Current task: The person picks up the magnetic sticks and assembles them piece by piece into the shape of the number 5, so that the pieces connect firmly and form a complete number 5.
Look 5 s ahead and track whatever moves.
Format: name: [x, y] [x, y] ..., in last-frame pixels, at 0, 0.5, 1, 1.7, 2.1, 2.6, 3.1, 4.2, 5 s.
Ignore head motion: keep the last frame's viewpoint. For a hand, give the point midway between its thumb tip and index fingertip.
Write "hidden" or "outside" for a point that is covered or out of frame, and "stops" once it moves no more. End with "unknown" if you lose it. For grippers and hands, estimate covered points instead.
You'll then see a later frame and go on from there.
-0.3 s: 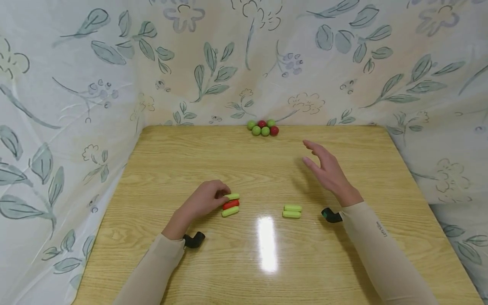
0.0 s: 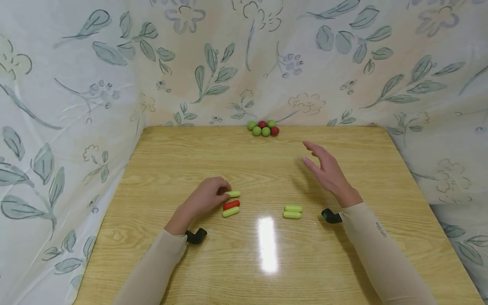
yellow-green magnetic stick: [233, 194] [243, 172] [251, 158] [256, 158] stops
left hand: [232, 196] [241, 173] [250, 159] [255, 158] stops
right hand: [306, 150] [303, 150] [300, 148] [293, 142] [291, 138] [287, 134] [283, 131] [278, 132] [280, 137]

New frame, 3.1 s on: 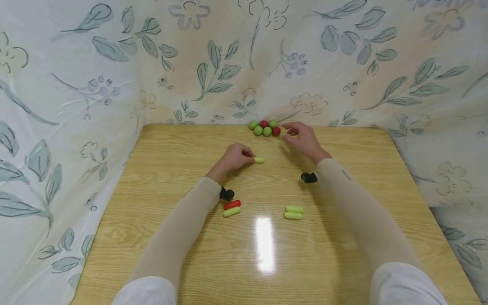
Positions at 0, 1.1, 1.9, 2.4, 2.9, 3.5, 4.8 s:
yellow-green magnetic stick: [258, 159] [258, 160] [258, 160] [258, 152] [259, 151] [262, 150] [264, 152]
red magnetic ball: [276, 131] [279, 132] [281, 137] [280, 141] [278, 147] [278, 148] [276, 151]
left hand: [256, 160] [256, 160] [257, 159] [257, 152] [258, 151] [261, 150] [264, 152]
right hand: [285, 131] [280, 132] [282, 137] [281, 141] [278, 146] [278, 150] [275, 151]

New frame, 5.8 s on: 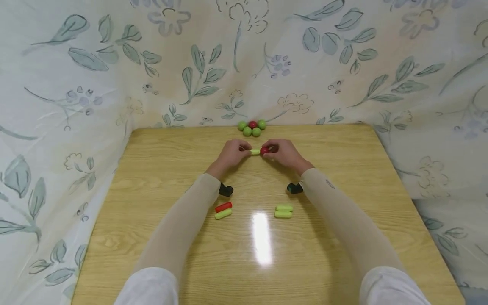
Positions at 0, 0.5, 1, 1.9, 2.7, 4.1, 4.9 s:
green magnetic ball: [247, 131] [247, 131] [247, 131] [248, 131] [244, 133] [242, 152] [242, 151]
left hand: [253, 150] [253, 149] [246, 133] [250, 131] [247, 133] [245, 152] [244, 150]

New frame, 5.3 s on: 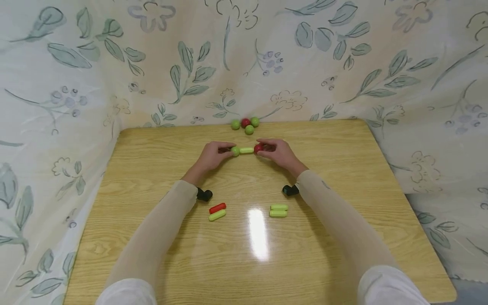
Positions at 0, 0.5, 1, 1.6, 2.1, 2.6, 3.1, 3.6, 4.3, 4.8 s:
yellow-green magnetic stick: [279, 208] [279, 208] [279, 208] [278, 207] [276, 205] [274, 201] [268, 183] [256, 169] [241, 164] [238, 163]
right hand: [259, 146] [274, 162] [277, 197] [278, 208] [276, 207] [274, 204] [269, 185] [258, 169] [242, 164] [239, 164]

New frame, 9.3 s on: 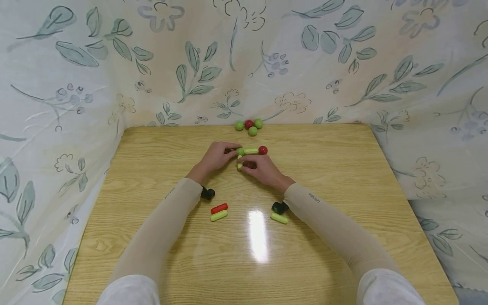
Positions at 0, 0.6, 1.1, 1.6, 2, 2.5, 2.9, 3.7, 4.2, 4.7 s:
right hand: [240, 167] [241, 164] [255, 139] [258, 129] [257, 126] [256, 127] [256, 128] [253, 133] stops

